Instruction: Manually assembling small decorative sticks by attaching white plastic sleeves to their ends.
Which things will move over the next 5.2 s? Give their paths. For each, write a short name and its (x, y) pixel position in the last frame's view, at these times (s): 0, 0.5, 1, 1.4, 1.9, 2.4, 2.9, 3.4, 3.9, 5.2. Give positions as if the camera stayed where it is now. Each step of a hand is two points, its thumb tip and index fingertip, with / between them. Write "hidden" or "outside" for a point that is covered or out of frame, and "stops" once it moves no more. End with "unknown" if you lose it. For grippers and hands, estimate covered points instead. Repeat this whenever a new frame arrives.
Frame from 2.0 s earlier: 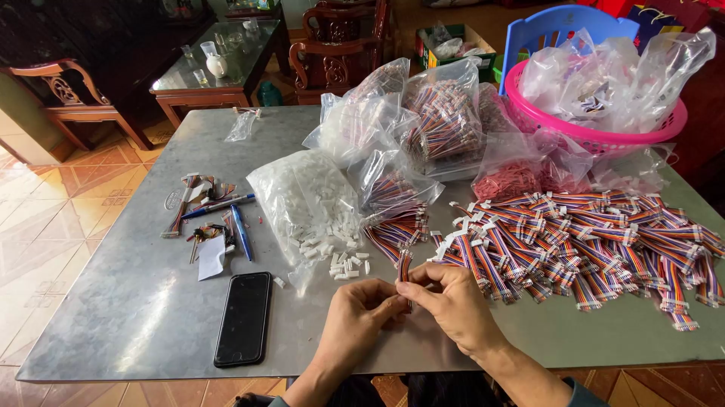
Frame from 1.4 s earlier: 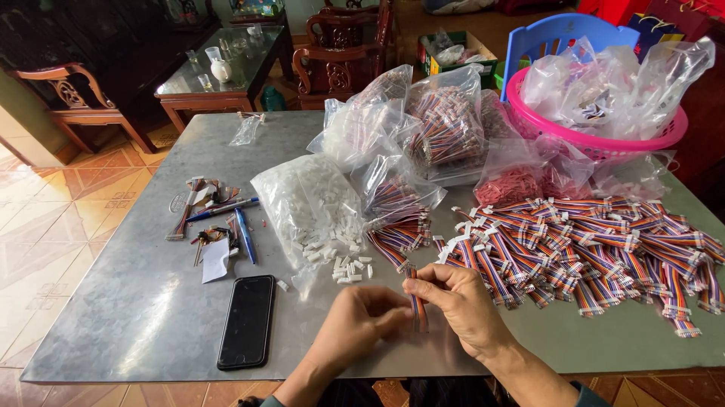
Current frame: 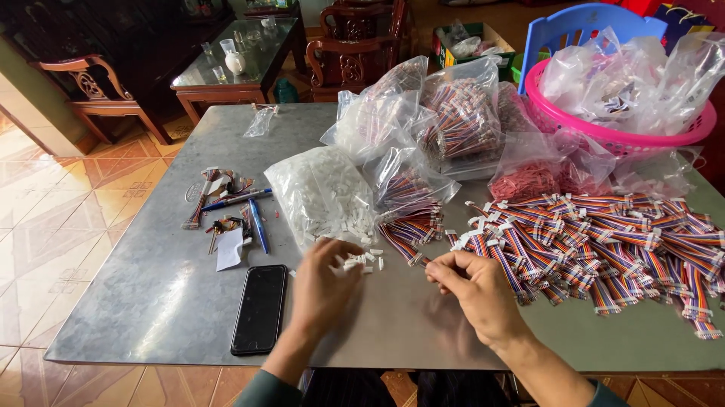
small white plastic connector: hidden (359, 268) (403, 272) (402, 263) (406, 270) (407, 273) (413, 279) stops
left hand: (362, 268)/(363, 257) (374, 269)/(369, 268) (407, 279)/(409, 268) (397, 264)/(404, 261) (401, 267)/(410, 260) (403, 270)/(412, 261) (409, 272)/(418, 268) (409, 284)/(419, 271) (409, 283)/(418, 275) (405, 273)/(407, 294)
right hand: (430, 266)/(429, 279) (420, 274)/(422, 288) (424, 270)/(419, 279) (424, 273)/(422, 281) (419, 276)/(417, 284) (420, 276)/(427, 290) (423, 280)/(428, 296) (428, 285)/(431, 300) (422, 280)/(425, 296) (413, 281)/(416, 296)

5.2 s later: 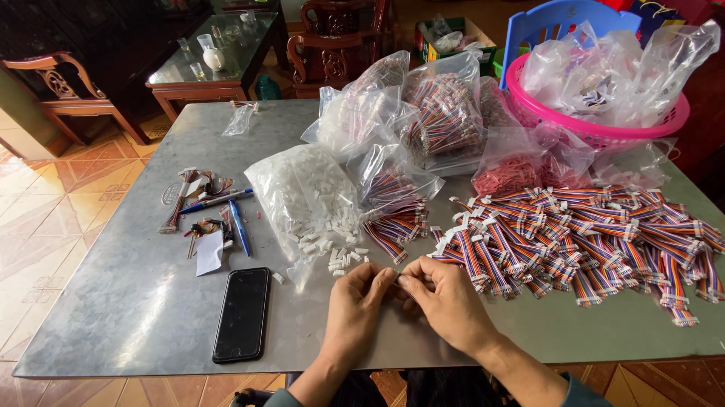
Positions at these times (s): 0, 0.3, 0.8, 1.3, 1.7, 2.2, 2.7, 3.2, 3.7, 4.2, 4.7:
multicolored ribbon cable: (417, 284) (416, 284) (414, 288) (447, 241) stops
small white plastic connector: (397, 277) (396, 276) (416, 250) (436, 225) stops
multicolored ribbon cable: hidden hidden hidden hidden (385, 247) (398, 255) (414, 275) (415, 272) (423, 271) (416, 277) (381, 275)
left hand: (391, 271)/(393, 292) (392, 271)/(390, 292) (392, 270)/(391, 290) (270, 212)/(292, 215) (326, 290)/(335, 304) outside outside outside outside/(298, 392) (200, 354)/(193, 346) (397, 309)/(395, 307)
right hand: (399, 279)/(402, 293) (399, 279)/(400, 291) (397, 280)/(397, 293) (399, 264)/(401, 244) (402, 264)/(397, 251) (406, 270)/(408, 275) (424, 298)/(424, 300) (428, 296)/(426, 295) (436, 297)/(436, 295) (416, 309)/(416, 308) (633, 320)/(616, 340)

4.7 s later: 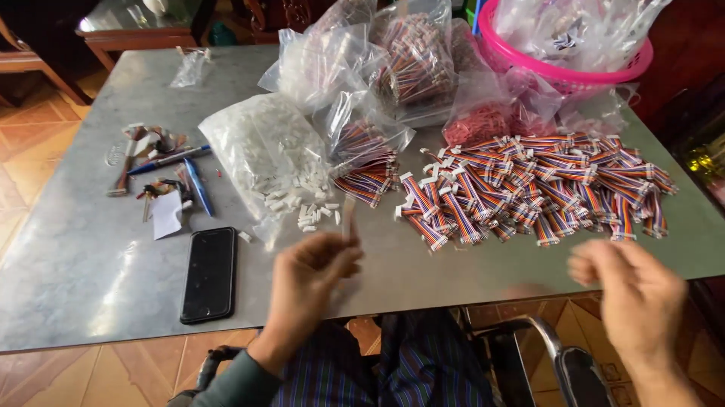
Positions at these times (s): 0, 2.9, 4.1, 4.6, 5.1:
multicolored ribbon cable: (349, 226) (347, 209) (364, 203) (373, 217) (373, 242)
left hand: (365, 258)/(364, 256) (351, 228)/(352, 233) (369, 231)/(370, 234) (370, 240)/(370, 238) (361, 224)/(363, 226)
right hand: (583, 254)/(567, 273) (491, 369)/(499, 362) (356, 216)/(361, 223) (359, 214)/(363, 218) (356, 240)/(358, 241)

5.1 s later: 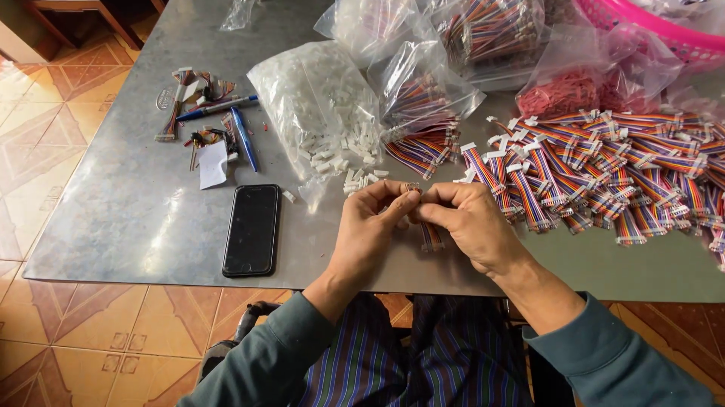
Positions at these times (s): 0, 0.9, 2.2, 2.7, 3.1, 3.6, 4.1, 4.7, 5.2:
multicolored ribbon cable: (425, 218) (430, 219) (441, 193) (438, 193) (440, 194) (442, 199) stops
small white plastic connector: hidden hidden hidden (407, 183) (410, 187) (413, 192) (418, 200) stops
left hand: (415, 196)/(415, 198) (417, 192)/(413, 196) (386, 184)/(389, 180) (402, 184)/(407, 173) (404, 185)/(410, 176) (408, 188)/(413, 180) (415, 203)/(418, 185) (410, 204)/(416, 186) (407, 205)/(413, 189)
right hand: (407, 213)/(409, 215) (414, 212)/(418, 221) (430, 191)/(430, 199) (427, 190)/(427, 197) (424, 192)/(426, 199) (426, 194)/(428, 211) (426, 205)/(432, 214) stops

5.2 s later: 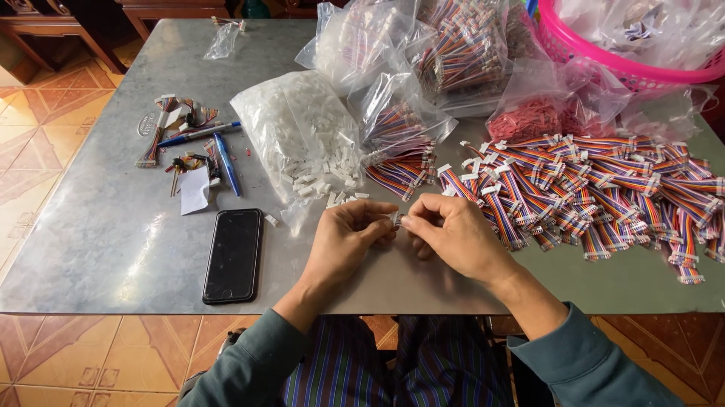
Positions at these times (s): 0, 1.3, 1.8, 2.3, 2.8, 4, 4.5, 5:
multicolored ribbon cable: (418, 224) (413, 223) (417, 220) (419, 225) (418, 220) (458, 187) stops
small white plastic connector: (394, 219) (392, 215) (391, 211) (397, 218) (396, 212) (437, 169) stops
multicolored ribbon cable: hidden hidden hidden hidden hidden (406, 199) (405, 208) (415, 231)
left hand: (388, 225)/(393, 210) (386, 223)/(389, 209) (385, 207)/(394, 214) (392, 213)/(400, 224) (387, 209)/(395, 222) (392, 216)/(377, 196) (405, 236)/(388, 198) (420, 257)/(410, 216)
right hand: (404, 221)/(407, 232) (395, 226)/(398, 233) (398, 222)/(398, 227) (402, 219)/(397, 231) (397, 223)/(394, 232) (403, 216)/(404, 217) (396, 224)/(398, 226) (407, 218)/(406, 220)

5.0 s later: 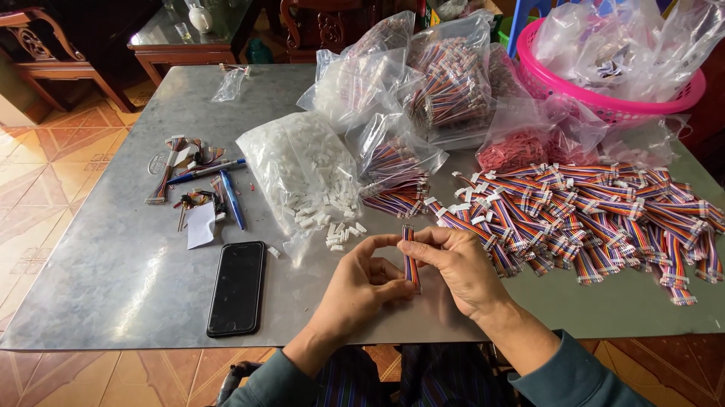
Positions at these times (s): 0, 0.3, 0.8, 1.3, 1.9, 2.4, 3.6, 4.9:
multicolored ribbon cable: (410, 260) (405, 274) (408, 288) (407, 266) (414, 243) (415, 245) (412, 252) (417, 256)
left hand: (416, 286)/(405, 245) (394, 249)/(390, 248) (394, 254)/(394, 259) (384, 248)/(380, 260) (359, 236)/(363, 232) (381, 244)/(379, 243) (380, 237)/(386, 236) (389, 257)/(393, 244)
right hand: (402, 247)/(402, 249) (391, 259)/(390, 266) (391, 266)/(395, 279) (386, 259)/(383, 264) (405, 241)/(406, 251) (405, 244)/(405, 255) (397, 250)/(399, 259) (405, 255)/(405, 264)

